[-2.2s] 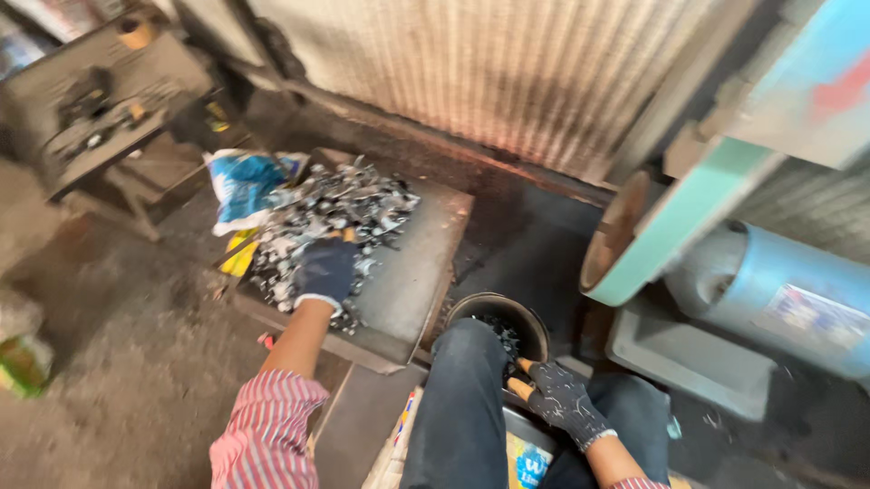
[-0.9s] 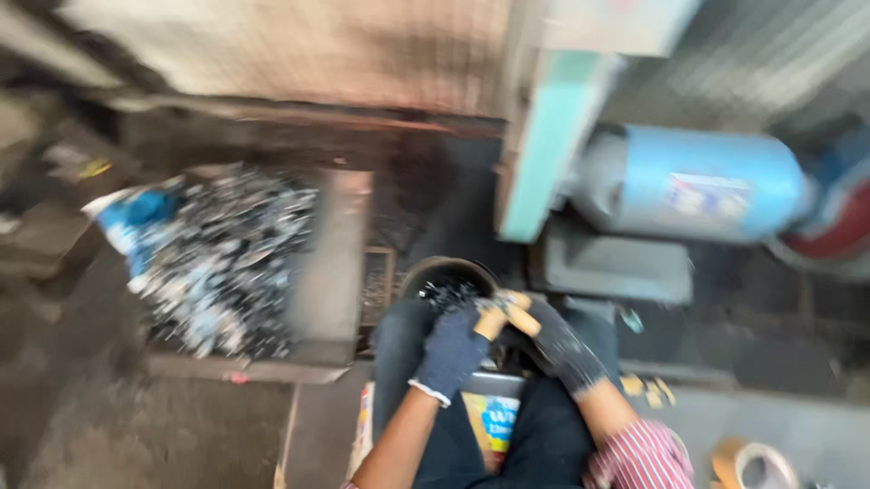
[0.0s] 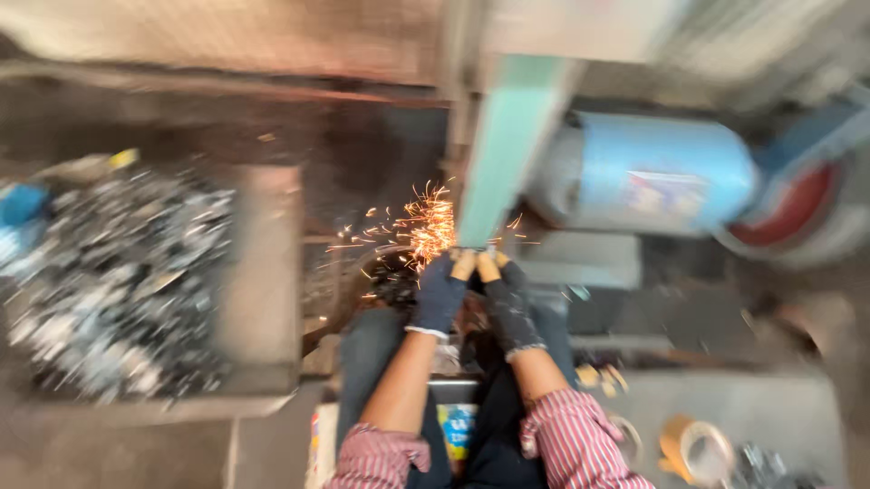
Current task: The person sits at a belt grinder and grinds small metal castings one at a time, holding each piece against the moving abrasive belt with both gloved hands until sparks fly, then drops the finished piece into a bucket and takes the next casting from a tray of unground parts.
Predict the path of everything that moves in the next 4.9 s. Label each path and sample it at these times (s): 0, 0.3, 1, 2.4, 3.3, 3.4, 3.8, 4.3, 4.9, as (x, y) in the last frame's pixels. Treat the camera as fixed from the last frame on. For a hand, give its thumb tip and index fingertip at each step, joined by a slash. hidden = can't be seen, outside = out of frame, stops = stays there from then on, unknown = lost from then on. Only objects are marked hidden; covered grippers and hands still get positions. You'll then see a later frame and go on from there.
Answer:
forked metal casting: (473, 251) (485, 240) (469, 255) (462, 249) (481, 254) (468, 278) (475, 270) (472, 303) (481, 291)
left hand: (474, 252)/(476, 252) (483, 235)/(482, 231) (466, 275)/(467, 265) (458, 257)/(460, 251) (481, 271)/(480, 264) (474, 301)/(474, 286) (477, 283)/(484, 269) (473, 327)/(474, 280) (477, 319)/(479, 287)
right hand: (477, 264)/(479, 252) (495, 243)/(483, 242) (459, 280)/(462, 255) (469, 256)/(463, 258) (491, 273)/(489, 261) (470, 296)/(473, 279) (474, 302)/(463, 263) (461, 320)/(471, 275) (481, 325)/(473, 275)

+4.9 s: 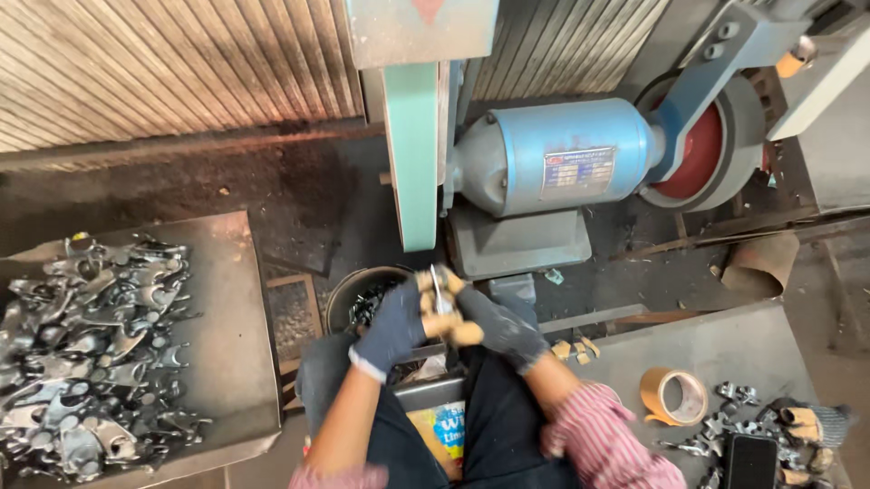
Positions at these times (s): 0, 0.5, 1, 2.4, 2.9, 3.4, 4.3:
forked metal casting: hidden hidden hidden hidden (362, 324) (416, 259) (425, 261)
left hand: (443, 321)/(441, 291) (428, 299)/(431, 278) (439, 315)/(439, 284) (158, 335)/(152, 322) (334, 339)/(325, 330) (416, 286)/(409, 281) (420, 263)/(417, 260)
right hand: (443, 324)/(428, 280) (422, 310)/(424, 281) (435, 289)/(426, 297) (402, 312)/(403, 294) (390, 336)/(384, 309) (422, 255)/(401, 265) (433, 258)/(424, 261)

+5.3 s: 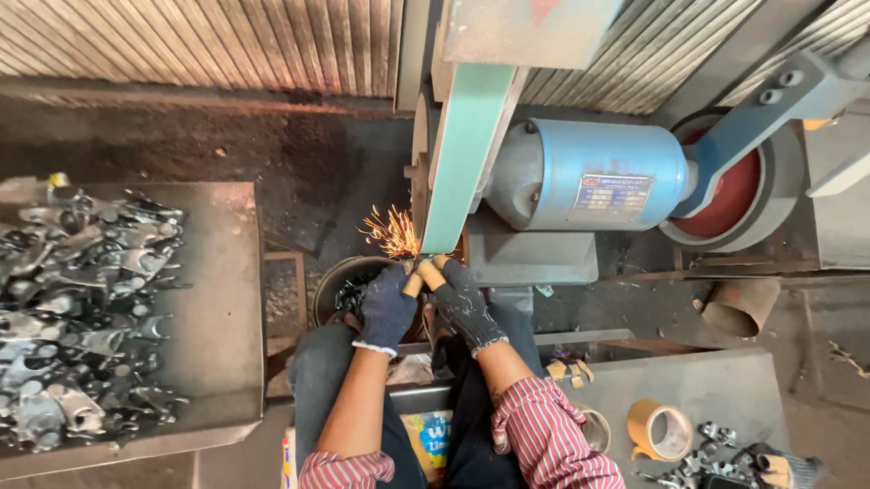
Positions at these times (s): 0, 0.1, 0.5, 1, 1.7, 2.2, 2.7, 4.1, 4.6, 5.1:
forked metal casting: (423, 261) (434, 260) (426, 261) (438, 258) (449, 259) (457, 261) (445, 293) (443, 300) (429, 290) (436, 301)
left hand: (420, 272)/(415, 260) (426, 275)/(421, 260) (430, 270)/(416, 270) (431, 276)/(446, 270) (443, 261)/(439, 254) (454, 271)/(451, 267) (455, 320)/(449, 284) (451, 327)/(452, 303) (419, 290)/(428, 275) (444, 327)/(449, 291)
right hand: (426, 267)/(424, 266) (434, 264)/(435, 266) (444, 259)/(426, 257) (429, 266)/(432, 266) (457, 261)/(448, 258) (466, 268)/(459, 266) (448, 319)/(443, 272) (448, 338)/(435, 285) (420, 307)/(425, 287) (435, 329)/(433, 304)

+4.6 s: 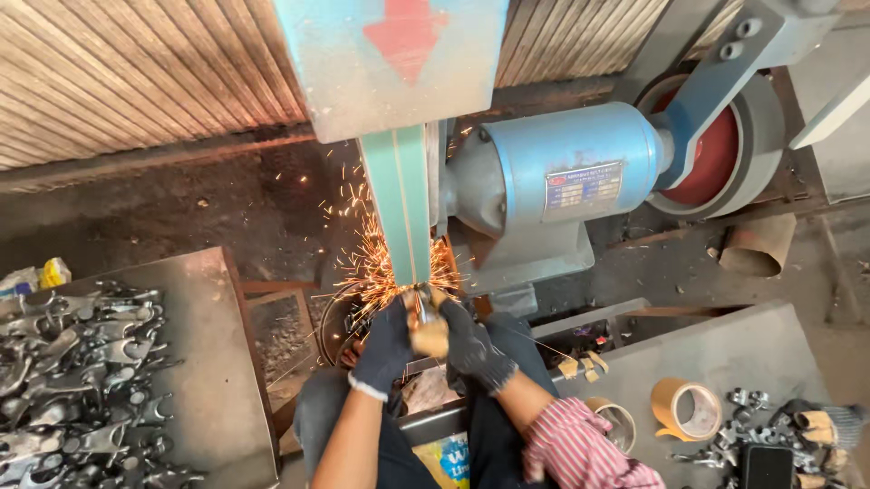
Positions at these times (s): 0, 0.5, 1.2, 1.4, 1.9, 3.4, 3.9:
forked metal casting: (423, 308) (429, 322) (441, 277) (444, 267) hidden hidden hidden
forked metal casting: hidden hidden hidden hidden hidden (397, 300) (420, 276)
left hand: (413, 310)/(420, 292) (441, 347)/(440, 309) (446, 290)/(439, 281) (464, 284)/(464, 277) (178, 392)/(179, 385) (408, 302)/(406, 293) (419, 282)/(417, 278)
right hand: (416, 329)/(418, 307) (433, 351)/(425, 326) (452, 277)/(445, 277) (458, 275)/(456, 254) (423, 322)/(420, 308) (408, 282)/(400, 282) (431, 278)/(426, 273)

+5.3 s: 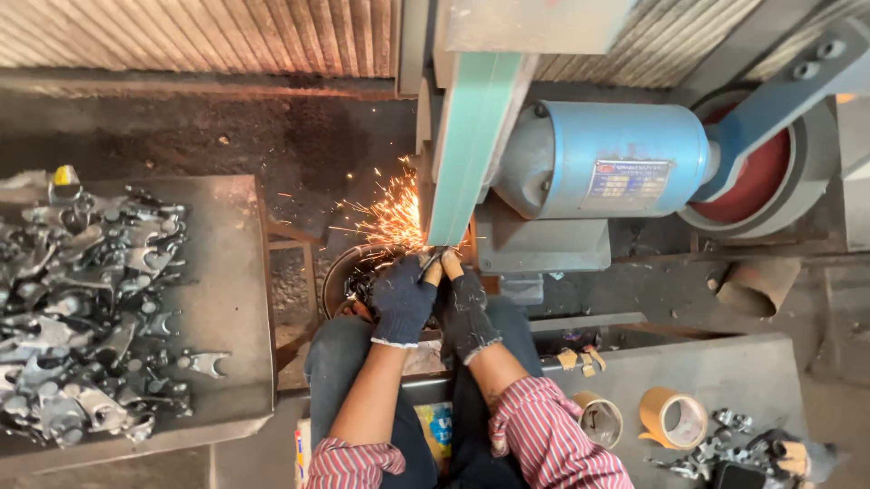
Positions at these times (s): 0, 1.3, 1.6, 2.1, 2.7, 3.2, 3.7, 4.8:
forked metal casting: (436, 254) (459, 249) (460, 249) (449, 285) (441, 273) (443, 298) (454, 297) (443, 281)
left hand: (440, 264)/(430, 258) (456, 253)/(451, 253) (461, 252)/(455, 250) (456, 319)/(446, 272) (439, 283)/(449, 265) (439, 323)/(437, 277) (462, 322)/(459, 297) (452, 311)/(452, 273)
right hand: (447, 250)/(429, 251) (467, 251)/(457, 246) (475, 254)/(466, 252) (451, 308)/(448, 288) (442, 257)/(431, 261) (435, 324)/(436, 291) (467, 319)/(446, 279) (450, 281)/(438, 290)

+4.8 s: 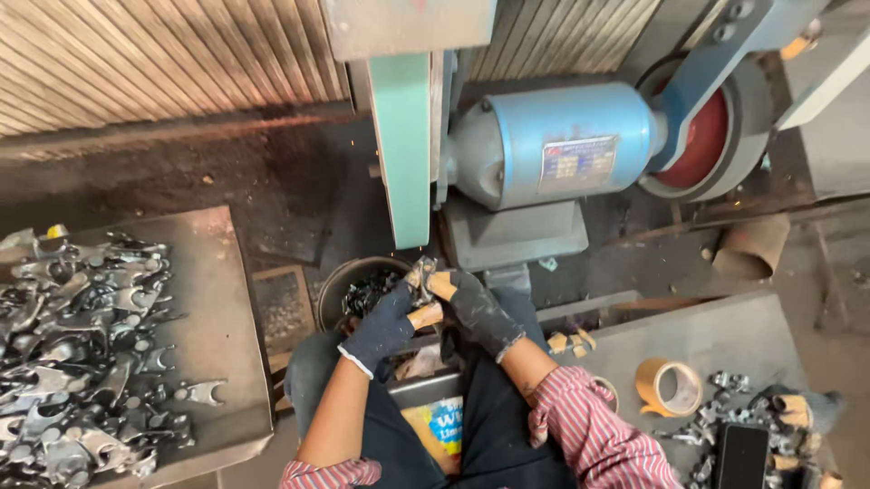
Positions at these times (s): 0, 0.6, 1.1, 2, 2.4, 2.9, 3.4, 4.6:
forked metal casting: (423, 283) (428, 251) (438, 244) hidden hidden hidden hidden hidden
forked metal casting: (200, 393) (200, 393) (200, 393) (408, 307) (404, 257) (438, 250) (442, 246) (410, 257)
left hand: (435, 309)/(430, 273) (424, 266)/(419, 253) (444, 262)/(436, 251) (399, 321)/(391, 312) (399, 267)/(394, 262) (429, 252)/(430, 247) (443, 253)/(439, 245) (416, 263)/(402, 269)
right hand: (430, 281)/(421, 292) (437, 255)/(427, 259) (436, 262)/(440, 239) (418, 308)/(407, 298) (408, 245)/(391, 254) (443, 249)/(442, 246) (456, 250)/(450, 244) (426, 248)/(408, 250)

